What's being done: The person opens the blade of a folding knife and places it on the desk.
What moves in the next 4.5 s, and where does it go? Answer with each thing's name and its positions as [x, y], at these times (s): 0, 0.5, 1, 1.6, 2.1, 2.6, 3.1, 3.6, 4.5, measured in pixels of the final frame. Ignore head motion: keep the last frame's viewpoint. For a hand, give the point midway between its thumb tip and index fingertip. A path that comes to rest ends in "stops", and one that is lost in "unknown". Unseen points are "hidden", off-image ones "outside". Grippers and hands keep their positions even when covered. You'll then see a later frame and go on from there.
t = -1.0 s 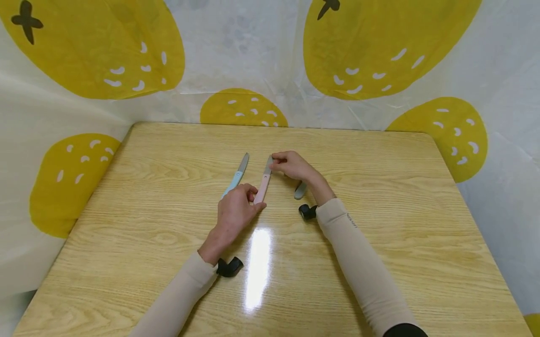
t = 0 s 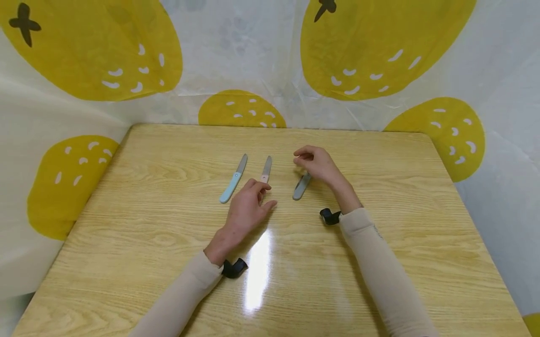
gray-green folding knife: [301, 186] [301, 186] [301, 186] [302, 186] [301, 186] [298, 178] [291, 175] [294, 182] [293, 181]
left hand: [278, 197] [288, 196] [295, 193] [298, 195] [297, 196] [295, 188] [286, 175] stops
right hand: [300, 157] [314, 162] [317, 169] [316, 175] [318, 175] [315, 166] [309, 170] [295, 175] [296, 171]

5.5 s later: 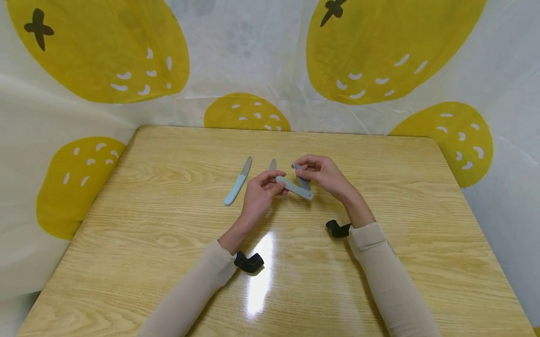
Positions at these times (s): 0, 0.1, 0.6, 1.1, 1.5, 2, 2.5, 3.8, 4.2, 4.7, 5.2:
gray-green folding knife: [299, 189] [299, 189] [296, 185] [299, 184] [300, 186] [300, 185] [296, 178] [297, 178] [301, 184] [300, 187] [298, 190]
left hand: [290, 179] [290, 179] [285, 178] [290, 182] [296, 187] [295, 187] [292, 183] [295, 190] [300, 199] [302, 205] [302, 208]
right hand: [301, 169] [302, 168] [312, 159] [315, 158] [314, 158] [316, 156] [321, 153] [323, 151] [320, 153] [314, 158] [311, 161]

